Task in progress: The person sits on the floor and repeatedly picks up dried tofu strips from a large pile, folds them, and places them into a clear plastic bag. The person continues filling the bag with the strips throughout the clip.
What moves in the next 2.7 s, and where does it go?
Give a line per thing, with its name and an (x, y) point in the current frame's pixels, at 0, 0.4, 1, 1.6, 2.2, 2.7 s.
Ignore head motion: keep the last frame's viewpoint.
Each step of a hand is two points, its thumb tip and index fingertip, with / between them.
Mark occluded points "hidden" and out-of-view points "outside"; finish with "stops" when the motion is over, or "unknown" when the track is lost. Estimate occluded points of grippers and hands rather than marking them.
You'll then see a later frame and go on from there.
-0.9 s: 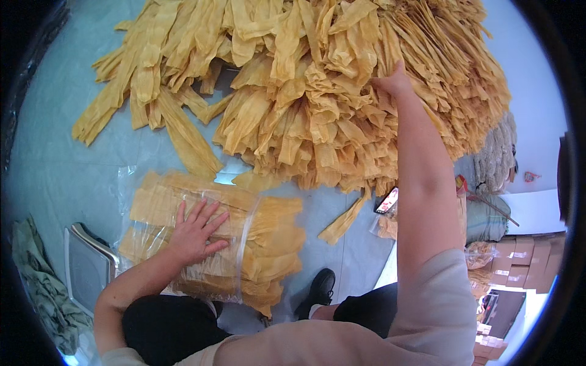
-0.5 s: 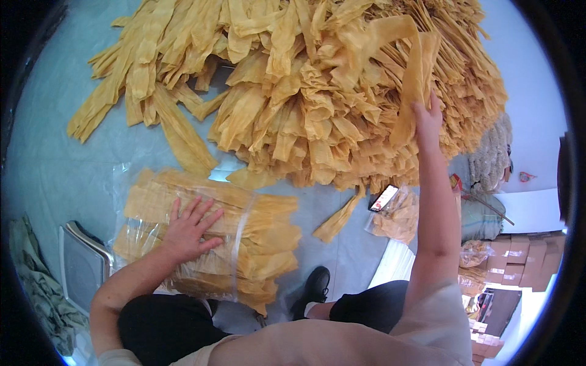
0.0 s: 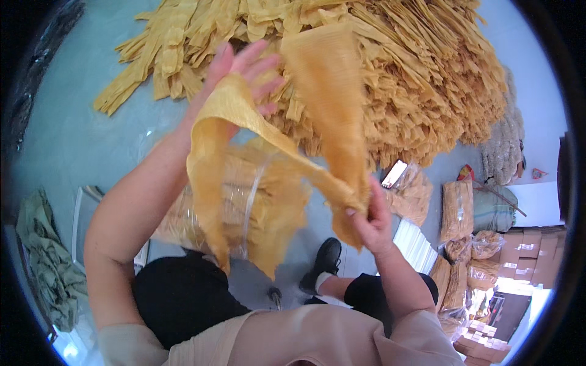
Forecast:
long yellow dried tofu strip: (316, 156) (319, 254) (318, 254) (285, 254) (291, 249) (277, 236)
clear plastic bag of tofu strips: (229, 206) (229, 206) (205, 207) (200, 195) (206, 209) (203, 203)
left hand: (223, 42)/(266, 50) (346, 207)/(326, 179) (250, 204)/(235, 193) (238, 194)/(232, 186) (253, 212)/(245, 207) (245, 212)/(237, 206)
right hand: (351, 211)/(365, 174) (307, 298)/(312, 258) (323, 269)/(321, 246) (299, 273)/(293, 251) (305, 260)/(300, 238) (273, 237)/(268, 212)

